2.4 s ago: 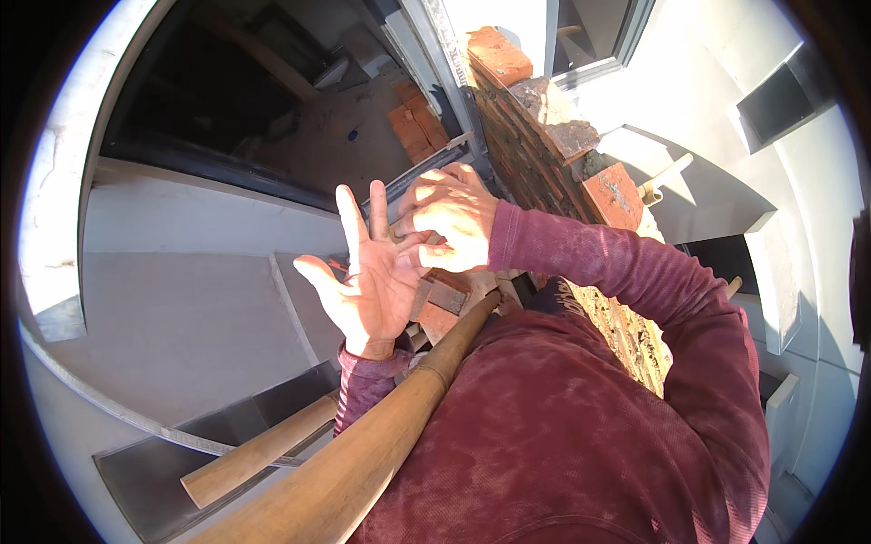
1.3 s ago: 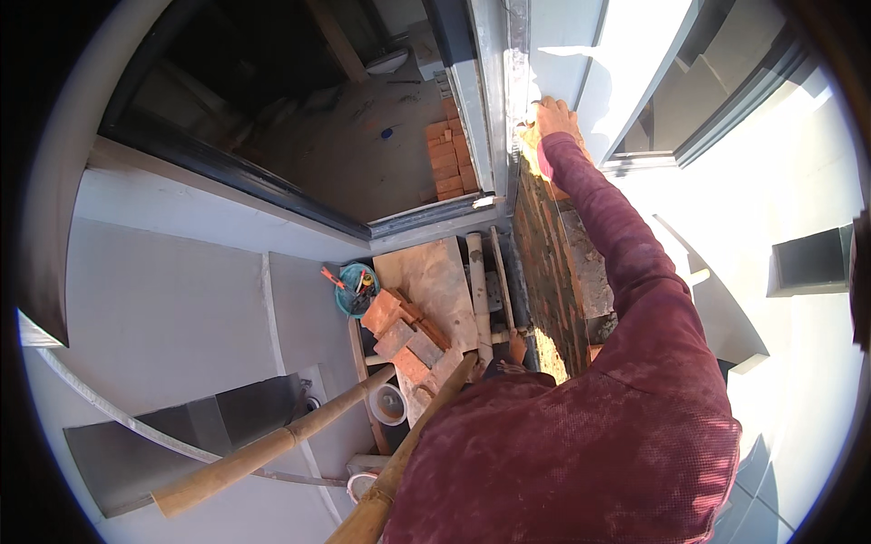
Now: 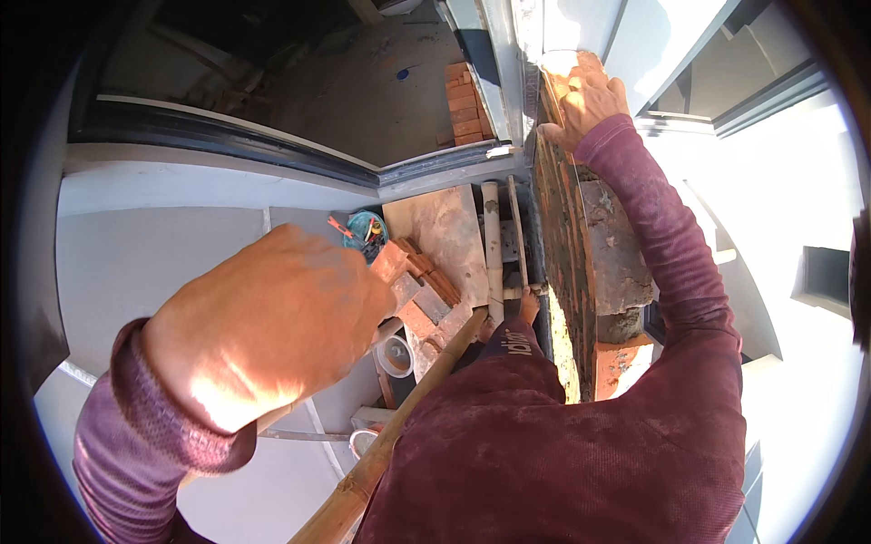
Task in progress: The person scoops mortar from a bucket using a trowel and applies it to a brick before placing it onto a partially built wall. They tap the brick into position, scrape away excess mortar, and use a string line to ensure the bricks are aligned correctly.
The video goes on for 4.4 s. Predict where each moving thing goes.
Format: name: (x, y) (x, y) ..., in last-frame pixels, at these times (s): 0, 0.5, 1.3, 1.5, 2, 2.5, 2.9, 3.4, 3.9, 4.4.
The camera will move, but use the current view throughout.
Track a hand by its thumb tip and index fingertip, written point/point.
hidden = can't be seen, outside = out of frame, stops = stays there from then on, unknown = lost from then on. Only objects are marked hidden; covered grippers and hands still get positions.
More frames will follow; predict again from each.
white string line: hidden (559, 120) (571, 116) (566, 119) (561, 128) (604, 171) (615, 163) (624, 140) (635, 92) (628, 108)
left hand: (373, 302)/(377, 286) (550, 76)/(545, 83) (563, 92)/(564, 78) (549, 87)/(555, 80) (535, 53)/(540, 67) (529, 56)/(534, 57) (527, 37)/(531, 32) (521, 12)/(532, 12) outside (499, 5)/(505, 3)
right hand: (572, 121)/(594, 109) (569, 157)/(575, 161) (578, 80)/(582, 70) (558, 76)/(568, 66) (562, 97)/(564, 92) (580, 80)/(573, 80) (572, 42)/(573, 50) (585, 27)/(578, 32) (584, 2)/(580, 6) outside

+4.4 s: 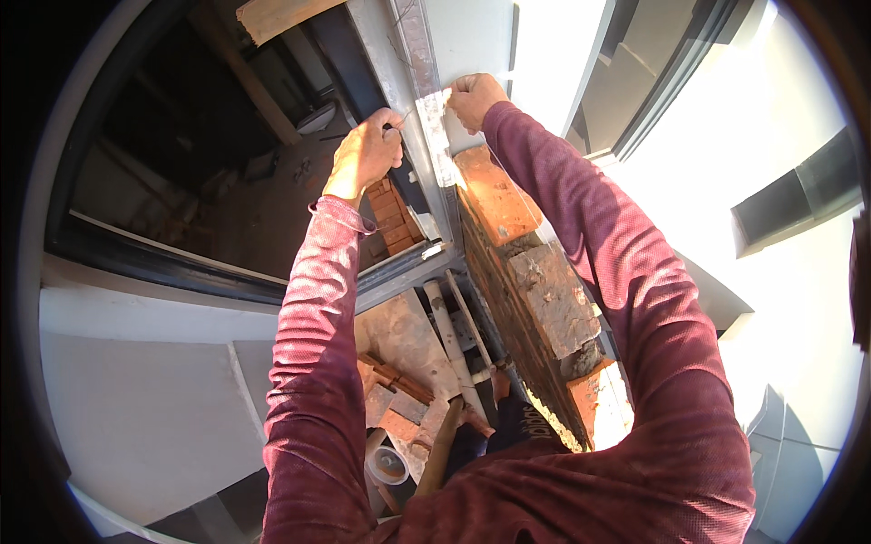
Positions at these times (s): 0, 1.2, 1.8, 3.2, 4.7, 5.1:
white string line: (514, 185) (442, 166) (448, 184) (484, 213) (456, 136) (438, 164)
left hand: (390, 132)/(394, 127) (412, 98)/(405, 121) (392, 128)/(401, 131) (401, 120)/(418, 123) (435, 123)/(438, 121) (434, 123)/(435, 120)
right hand: (448, 95)/(444, 102) (432, 111)/(433, 105) (436, 122)/(432, 121) (418, 160)/(415, 150) (479, 99)/(462, 98) (452, 107)/(443, 99)

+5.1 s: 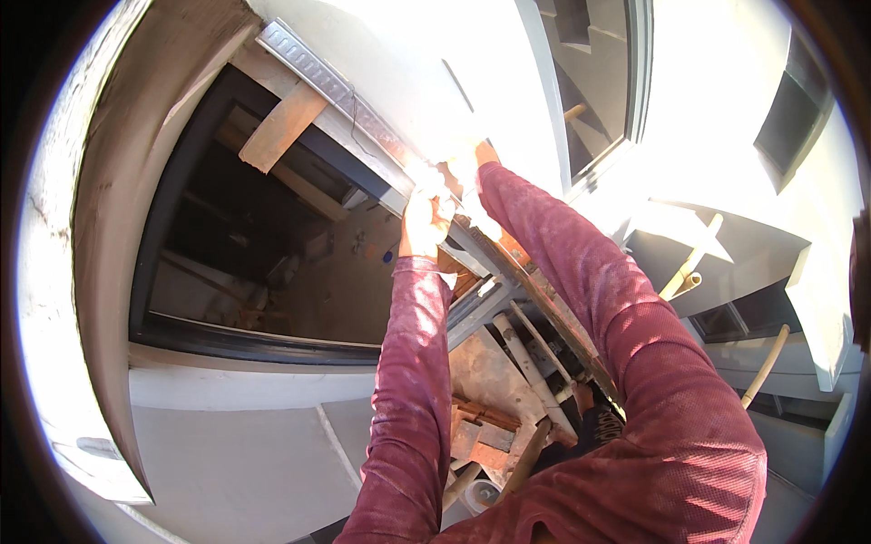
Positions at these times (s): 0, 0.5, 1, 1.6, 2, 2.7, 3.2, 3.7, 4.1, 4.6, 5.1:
white string line: (465, 207) (527, 271) (507, 264) (561, 275) (673, 497) (673, 497) (673, 497) (673, 497) (673, 497) hidden outside
left hand: (435, 179)/(435, 176) (439, 182)/(444, 178) (455, 214)/(454, 195) (494, 468)/(489, 461) (505, 504)/(513, 518) (530, 491)/(523, 494) (570, 515)/(560, 509) outside outside (540, 504)/(534, 486) outside
right hand: (451, 157)/(443, 152) (432, 185)/(428, 191) (409, 180)/(388, 183) (515, 232)/(515, 214) (673, 452)/(644, 423) outside outside outside unknown

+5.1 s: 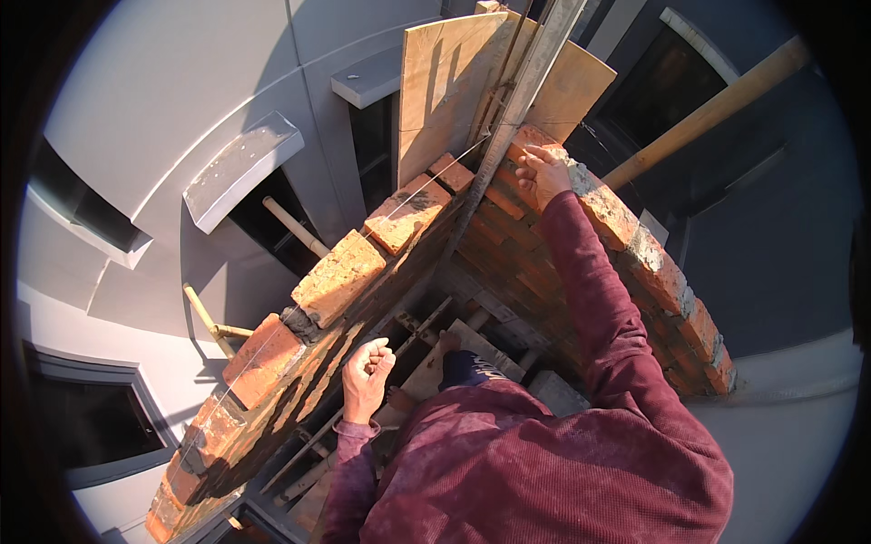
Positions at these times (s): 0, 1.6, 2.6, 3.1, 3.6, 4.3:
white string line: (306, 296) (376, 251) (368, 257) (374, 251) (374, 247) (365, 246)
left hand: (391, 357)/(383, 344) (493, 136)/(493, 140) (501, 138)/(496, 135) (493, 136)/(493, 136) (493, 144)/(495, 137) (498, 134)/(500, 136)
right hand: (530, 156)/(527, 151) (528, 160)/(529, 158) (507, 137)/(505, 140) (530, 169)/(522, 167) (504, 150)/(495, 154) (470, 141)/(478, 127)

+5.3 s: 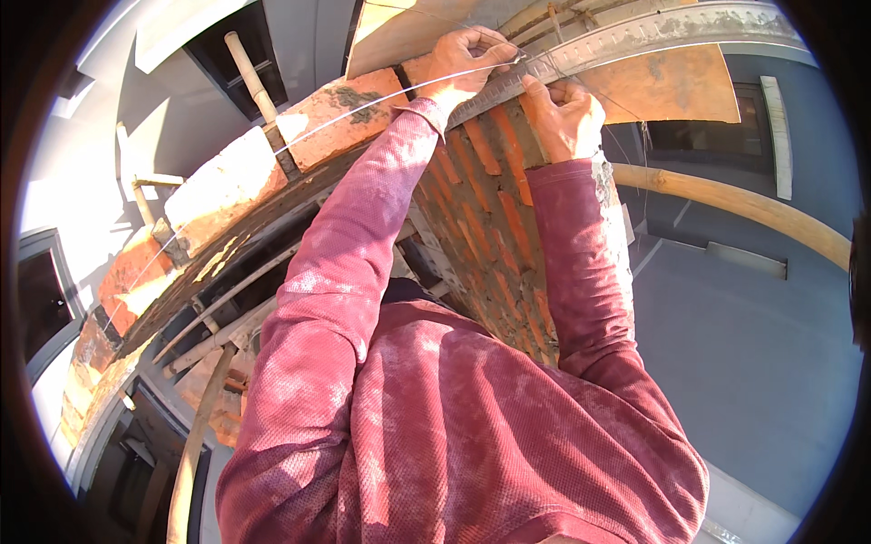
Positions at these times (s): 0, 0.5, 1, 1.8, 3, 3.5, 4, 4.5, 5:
white string line: (288, 146) (312, 137) (315, 137) (314, 127) (295, 151) (288, 160) (308, 148) (308, 148) (290, 152)
left hand: (509, 54)/(503, 44) (507, 66)/(505, 43) (506, 65)/(515, 56) (515, 66)/(508, 68) (523, 90)/(524, 88) (510, 82)/(508, 76) (518, 73)/(517, 65) (526, 74)/(519, 67) (526, 70)/(516, 65)
right hand: (529, 82)/(549, 100) (528, 85)/(546, 102) (527, 85)/(546, 103) (523, 83)/(539, 98) (531, 84)/(540, 99) (532, 87)/(545, 102) (532, 89)/(546, 103) (536, 96)/(541, 102) (551, 102)/(551, 103)

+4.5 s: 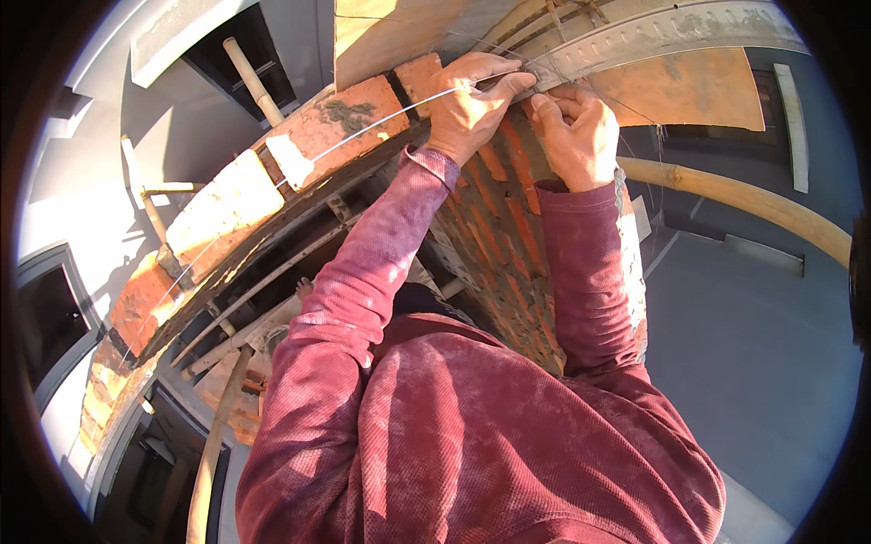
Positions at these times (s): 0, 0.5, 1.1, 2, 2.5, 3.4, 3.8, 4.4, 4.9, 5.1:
white string line: (297, 173) (278, 178) (151, 281) (151, 281) (151, 281) hidden hidden hidden hidden hidden
trowel with orange handle: hidden hidden (304, 343) (304, 343) (304, 343) (304, 343) (303, 342) (290, 337) (296, 335) (285, 326)
left hand: (526, 76)/(518, 69) (525, 72)/(515, 66) (401, 306)/(400, 286) (356, 389)/(351, 365) (370, 389)/(363, 371) (370, 382)/(364, 379) (400, 369)/(387, 368) (304, 376)/(305, 377) (295, 354)/(302, 355) (302, 345)/(301, 345)
right hand: (538, 100)/(545, 105) (554, 107)/(555, 107) (552, 141)/(555, 129) (410, 284)/(405, 270) (414, 70)/(417, 55) (331, 342)/(327, 334) (318, 340)/(314, 332) (299, 325)/(291, 322) (308, 322)/(303, 320) (302, 310)/(298, 307)

